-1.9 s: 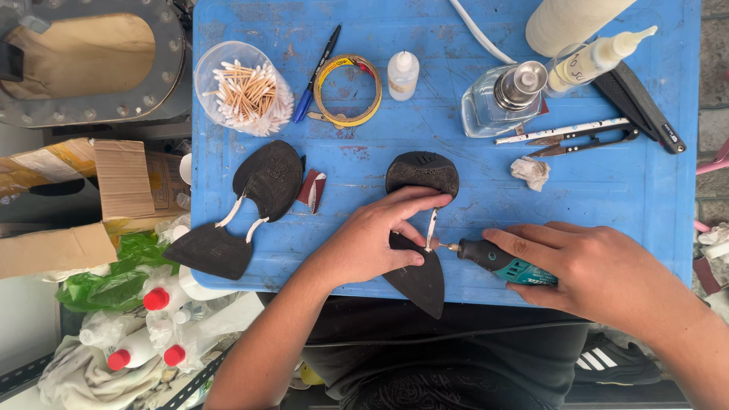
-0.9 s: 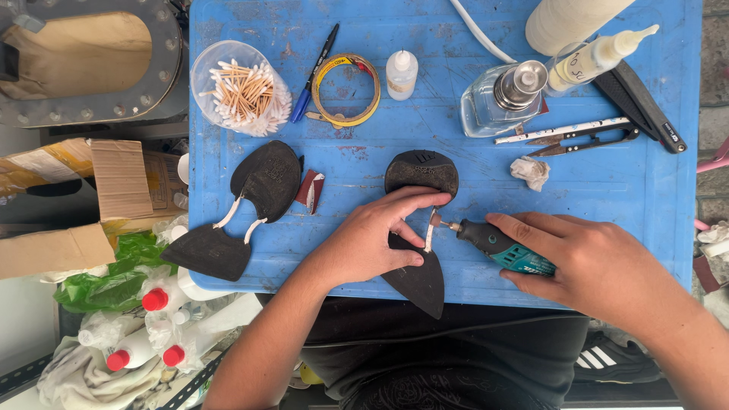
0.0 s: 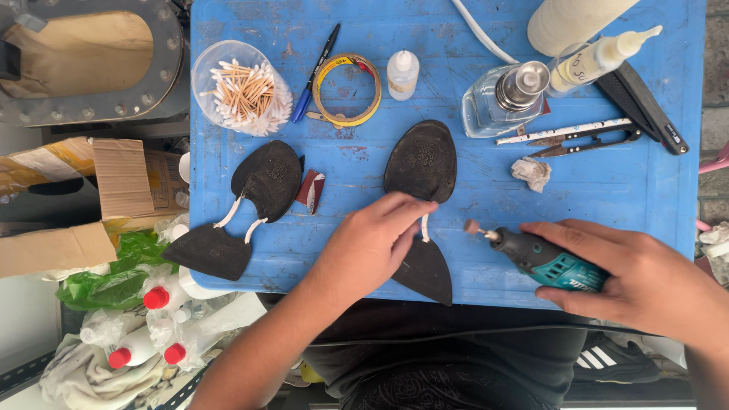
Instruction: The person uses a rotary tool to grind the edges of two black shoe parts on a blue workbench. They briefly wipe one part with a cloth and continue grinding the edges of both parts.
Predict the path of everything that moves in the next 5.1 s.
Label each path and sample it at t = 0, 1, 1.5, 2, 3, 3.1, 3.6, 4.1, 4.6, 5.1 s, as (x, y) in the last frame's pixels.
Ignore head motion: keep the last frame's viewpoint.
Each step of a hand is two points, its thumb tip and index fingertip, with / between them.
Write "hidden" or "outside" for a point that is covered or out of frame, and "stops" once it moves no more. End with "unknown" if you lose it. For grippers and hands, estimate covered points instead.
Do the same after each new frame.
teal and black rotary tool: (567, 271) (599, 257) (560, 253) (534, 243) (527, 243) (527, 242) (527, 245) (523, 252) (524, 260) (517, 270)
black two-piece shoe sole with white links: (419, 216) (449, 230) (435, 224) (437, 222) (442, 232) stops
left hand: (417, 229)/(435, 207) (447, 224)/(423, 214) (429, 243)/(444, 183) (420, 238)/(442, 187) (428, 255)/(452, 181) (427, 255)/(452, 181) (426, 254)/(452, 181) (426, 253)/(454, 183) (423, 257)/(454, 182) (421, 261)/(452, 182)
right hand: (545, 301)/(527, 225) (619, 276)/(560, 211) (543, 277)/(525, 212) (509, 272)/(495, 209) (502, 270)/(490, 205) (500, 271)/(488, 203) (502, 274)/(487, 205) (501, 279)/(486, 211) (503, 283)/(486, 219) (494, 297)/(479, 230)

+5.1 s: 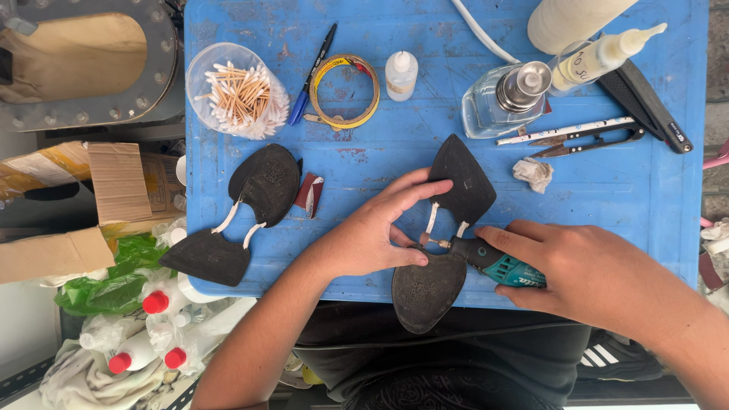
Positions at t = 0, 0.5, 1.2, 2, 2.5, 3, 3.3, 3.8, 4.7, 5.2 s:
teal and black rotary tool: (519, 271) (519, 271) (562, 246) (577, 224) (591, 206) (623, 205) (630, 232) (616, 213) (603, 220) (634, 243)
black two-piece shoe sole with white links: (442, 232) (442, 232) (437, 227) (437, 221) (437, 221) (442, 223) (397, 206) (393, 204) (405, 200) (400, 206)
left hand: (422, 263)/(452, 183) (423, 265)/(451, 183) (420, 237)/(427, 176) (521, 297)/(495, 237) (516, 282)/(510, 225) (454, 300)/(435, 237) (350, 267)/(352, 235) (504, 267)/(474, 200) (421, 232)/(394, 184) (411, 229)/(403, 192)
right hand: (496, 298)/(480, 230) (498, 297)/(478, 230) (533, 276)/(522, 214) (604, 226)/(567, 156) (633, 193)/(592, 137) (611, 202)/(638, 142) (596, 232)/(643, 173) (585, 221)/(628, 159) (573, 231)/(612, 156) (410, 270)/(419, 199)

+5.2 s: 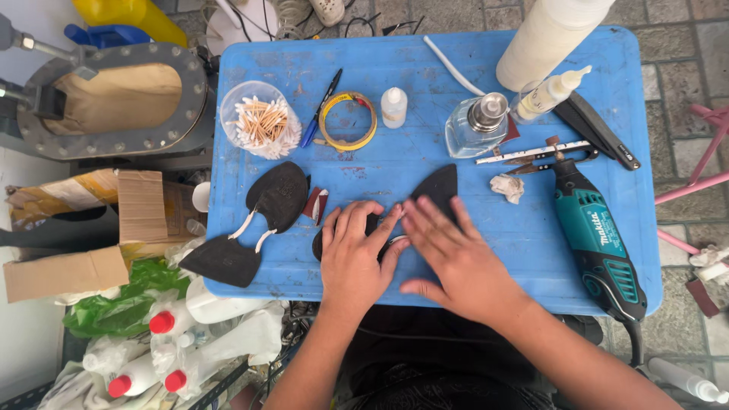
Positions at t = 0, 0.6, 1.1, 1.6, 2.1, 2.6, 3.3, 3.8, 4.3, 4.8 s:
black two-piece shoe sole with white links: (396, 222) (406, 227) (417, 235) (398, 268) (398, 264) (409, 259) (391, 229) stops
small crumpled white cloth: (507, 187) (507, 187) (507, 187) (507, 187) (507, 187) (507, 187) (501, 172) (481, 104) stops
left hand: (407, 242)/(398, 208) (407, 253)/(406, 221) (350, 236)/(339, 220) (392, 199)/(390, 197) (411, 192)/(417, 209) (384, 197)/(383, 176) (384, 182)/(384, 171) (381, 179)/(374, 197) (383, 178)/(377, 195) (371, 177)/(371, 193)
right hand: (406, 280)/(412, 213) (438, 246)/(457, 201) (435, 257)/(450, 205) (448, 272)/(423, 242) (434, 252)/(422, 254) (443, 224)/(432, 218) (510, 180)/(505, 163) (490, 115)/(485, 102) (493, 109)/(494, 97) (486, 112)/(493, 103)

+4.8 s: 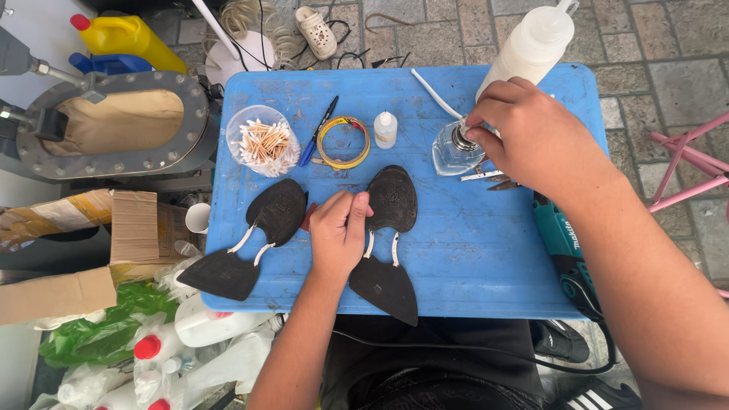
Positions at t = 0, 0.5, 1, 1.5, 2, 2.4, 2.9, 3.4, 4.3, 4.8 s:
small crumpled white cloth: (467, 129) (467, 129) (469, 128) (414, 187) (382, 218) (385, 217) (388, 215) (391, 214) hidden hidden
left hand: (365, 194)/(364, 210) (367, 196)/(371, 200) (374, 200)/(372, 205) (411, 255)/(358, 233) (391, 254)/(377, 220) stops
right hand: (470, 134)/(475, 127) (469, 137)/(474, 127) (472, 136)/(473, 123) (423, 198)/(420, 185) (391, 228)/(385, 221) (411, 209)/(405, 198) (454, 233)/(443, 220) (401, 224)/(396, 211) (435, 232)/(425, 223) (458, 228)/(452, 222)

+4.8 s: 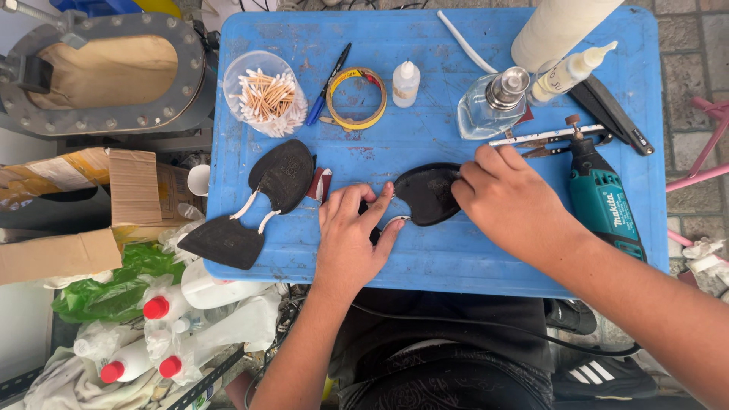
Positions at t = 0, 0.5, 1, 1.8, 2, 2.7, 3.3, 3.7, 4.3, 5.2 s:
small crumpled white cloth: hidden hidden hidden (429, 182) (436, 187) (455, 204) (410, 177) (452, 184) (545, 200) (503, 187)
right hand: (476, 199)/(470, 192) (438, 179)/(435, 170) (472, 215)/(466, 206) (439, 194)/(439, 185) (436, 226)/(423, 220) (468, 216)/(460, 204) (425, 186)/(422, 175) (482, 214)/(478, 201) (546, 204)/(554, 189) (509, 188)/(512, 179)

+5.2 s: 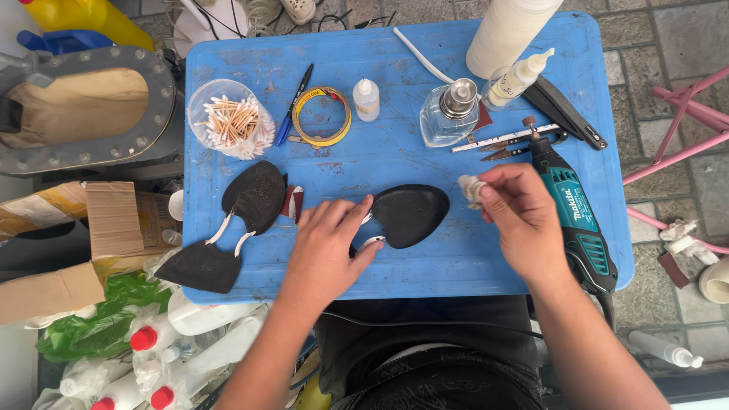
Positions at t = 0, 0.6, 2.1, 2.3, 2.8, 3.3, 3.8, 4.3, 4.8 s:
teal and black rotary tool: (572, 210) (558, 205) (564, 162) (561, 164) (591, 187) (546, 223) (475, 226) (463, 225) (461, 226)
black two-piece shoe sole with white links: (374, 225) (382, 228) (369, 204) (369, 204) (360, 201) (381, 208) (368, 194) stops
small crumpled white cloth: (472, 190) (454, 164) stops
left hand: (378, 248)/(371, 199) (375, 221)/(397, 206) (477, 235)/(462, 193) (490, 238)/(470, 204) (360, 231)/(347, 212) (400, 245)/(368, 218) (371, 207)/(368, 185) (381, 210)/(374, 196) (379, 210)/(373, 196)
right hand: (481, 190)/(482, 181) (523, 198)/(541, 166) (555, 138)/(519, 118) (561, 143)/(522, 122) (661, 194)/(581, 141) (527, 244)/(512, 185) (466, 253)/(456, 190) (470, 252)/(451, 193) (470, 251)/(446, 197)

